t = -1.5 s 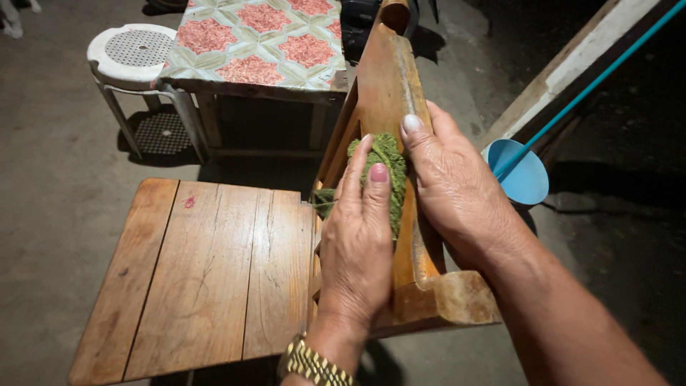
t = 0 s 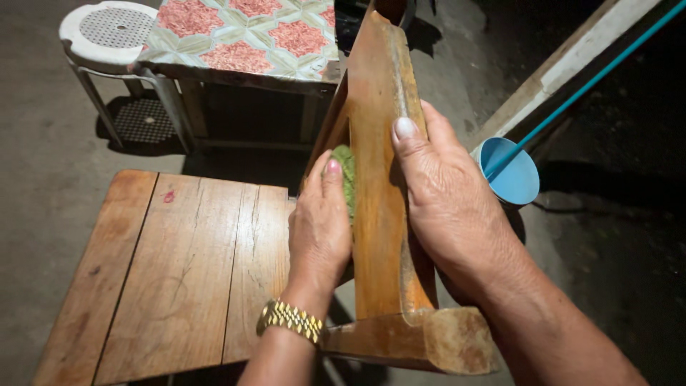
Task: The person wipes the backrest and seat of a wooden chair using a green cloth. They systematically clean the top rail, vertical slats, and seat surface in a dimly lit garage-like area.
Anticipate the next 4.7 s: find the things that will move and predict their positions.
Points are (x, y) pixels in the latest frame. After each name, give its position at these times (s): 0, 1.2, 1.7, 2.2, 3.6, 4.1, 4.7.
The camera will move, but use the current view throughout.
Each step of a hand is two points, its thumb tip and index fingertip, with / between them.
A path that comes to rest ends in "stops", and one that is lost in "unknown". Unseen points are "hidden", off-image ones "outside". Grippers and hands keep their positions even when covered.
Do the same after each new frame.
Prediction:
green cloth: (342, 180) (311, 219) (342, 186) (344, 207) (323, 258) (307, 254) (309, 256)
left hand: (330, 167)/(328, 159) (303, 189)/(304, 193) (329, 138)/(348, 137) (340, 206)/(325, 187) (314, 223)/(312, 233) (313, 230)/(305, 249) (311, 241)/(304, 254)
right hand: (404, 120)/(388, 97) (403, 121)/(389, 94) (399, 125)/(394, 99) (397, 133)/(397, 104) (407, 117)/(404, 91) (413, 114)/(400, 87) (409, 116)/(399, 92)

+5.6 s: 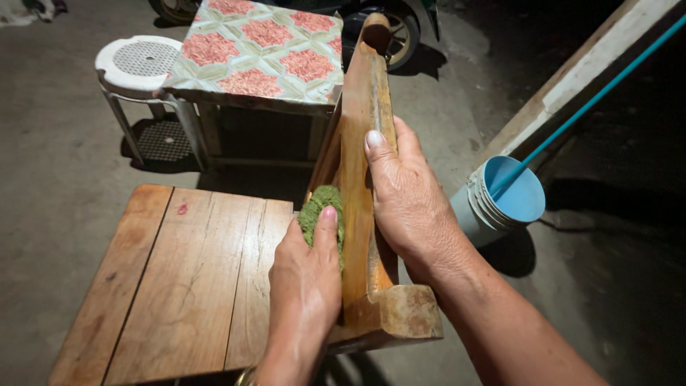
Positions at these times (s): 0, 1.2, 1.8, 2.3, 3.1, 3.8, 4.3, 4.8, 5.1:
green cloth: (323, 214) (347, 162) (369, 65) (362, 89) (342, 45) (356, 37) (341, 114) (317, 236) (328, 198)
left hand: (331, 198)/(326, 215) (367, 174)/(336, 133) (389, 79)/(361, 40) (379, 102)/(352, 63) (358, 58)/(340, 38) (368, 44)/(348, 25) (354, 117)/(345, 111) (344, 236)/(317, 198) (359, 213)/(332, 164)
right hand: (374, 131)/(374, 112) (390, 146)/(346, 111) (387, 134)/(384, 105) (378, 173)/(380, 140) (352, 163)/(370, 125) (369, 96)/(376, 61) (363, 112)/(365, 77) (327, 172)/(316, 138) (344, 121)/(312, 106)

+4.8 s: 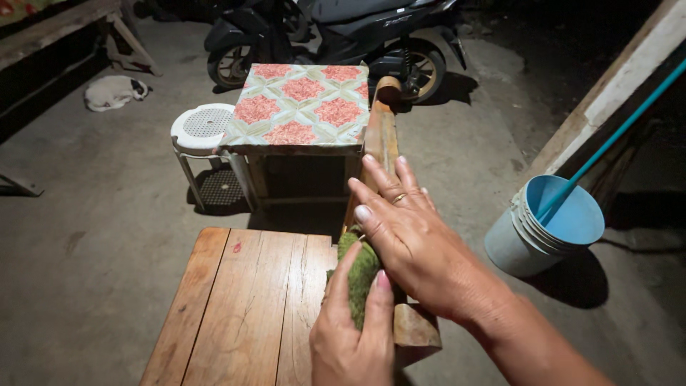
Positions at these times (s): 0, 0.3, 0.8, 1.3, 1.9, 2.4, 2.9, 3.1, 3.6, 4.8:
green cloth: (360, 270) (369, 237) (378, 272) (364, 243) (329, 169) (370, 188) (372, 220) (365, 212) (364, 207) (366, 119)
left hand: (383, 271)/(360, 237) (396, 251)/(372, 208) (417, 288)/(386, 250) (382, 252)/(369, 219) (332, 165)/(310, 139) (387, 197)/(370, 165) (383, 228)/(373, 202) (377, 217)/(371, 189) (380, 213)/(370, 187) (375, 116)/(368, 109)
right hand: (367, 215)/(358, 184) (381, 175)/(355, 159) (374, 186)/(352, 171) (389, 185)/(366, 161) (471, 173)/(430, 147) (406, 172)/(408, 153) (398, 183)/(422, 158) (385, 184)/(407, 152) (393, 180)/(405, 152) (384, 168)/(401, 141)

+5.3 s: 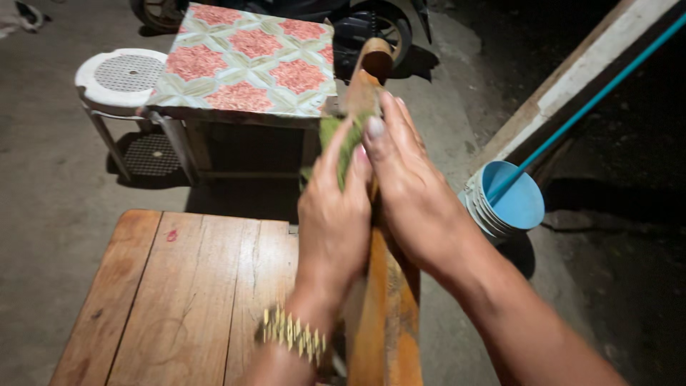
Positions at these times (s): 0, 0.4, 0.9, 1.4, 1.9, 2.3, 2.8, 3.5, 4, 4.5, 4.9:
green cloth: (339, 146) (340, 86) (331, 194) (333, 224) (334, 199) (350, 282) (326, 252) (344, 246) (336, 222) (343, 200) (352, 235)
left hand: (358, 152)/(347, 123) (353, 84)/(341, 70) (352, 203)/(336, 167) (346, 238)/(337, 188) (347, 196)/(330, 170) (368, 294)/(354, 241) (344, 256)/(328, 216) (371, 255)/(345, 209) (361, 235)/(343, 190) (361, 198)/(344, 168) (371, 247)/(355, 202)
right hand: (378, 127)/(390, 97) (353, 98)/(369, 73) (344, 104)/(359, 72) (320, 142)/(324, 91) (376, 147)/(413, 124) (408, 164)/(384, 135) (395, 182)/(365, 165) (380, 192)/(400, 141) (370, 200)/(377, 144) (384, 191)/(385, 137) (373, 176)/(388, 131)

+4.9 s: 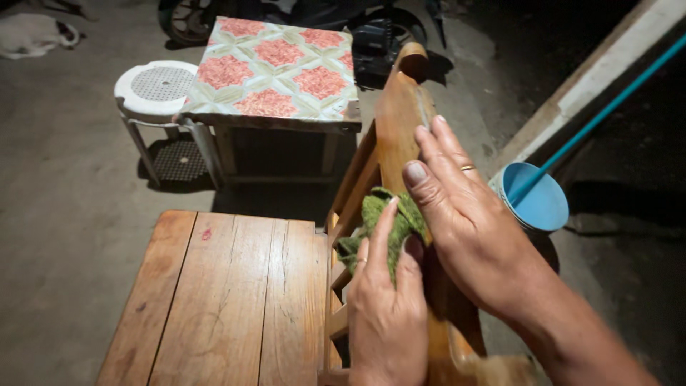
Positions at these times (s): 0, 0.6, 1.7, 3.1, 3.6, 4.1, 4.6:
green cloth: (386, 227) (374, 224) (358, 203) (314, 193) (326, 173) (332, 165) (344, 157)
left hand: (407, 239)/(388, 196) (389, 216)/(375, 195) (368, 201)/(351, 180) (319, 181)/(309, 175) (333, 173)/(321, 163) (340, 172)/(328, 158) (350, 155)/(344, 145)
right hand: (413, 168)/(422, 126) (386, 178)/(416, 117) (395, 170)/(414, 118) (390, 156)/(406, 114) (385, 159)/(401, 114) (371, 181)/(394, 126) (409, 178)/(433, 124)

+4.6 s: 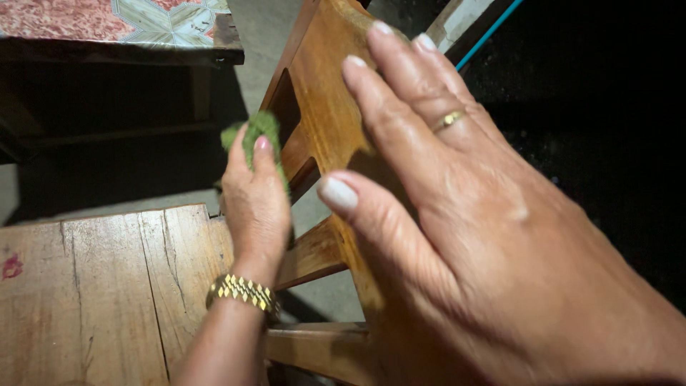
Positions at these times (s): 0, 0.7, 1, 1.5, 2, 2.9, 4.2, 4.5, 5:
green cloth: (257, 142) (252, 99) (301, 51) (249, 97) (231, 84) (281, 140) (281, 202) (298, 249) (300, 264)
left hand: (262, 138)/(253, 122) (258, 89)/(243, 78) (308, 57)/(293, 34) (247, 95)/(247, 100) (227, 82)/(226, 74) (288, 137)/(272, 113) (285, 200)/(267, 173) (334, 260)/(301, 208) (300, 255)/(285, 231)
right hand: (353, 199)/(372, 67) (396, 152)/outside (401, 184)/(412, 56) (442, 211)/(460, 45) (439, 167)/(463, 17) (416, 141)/(432, 14) (318, 205)/(342, 61) (328, 229)/(344, 87) (286, 280)/(302, 107)

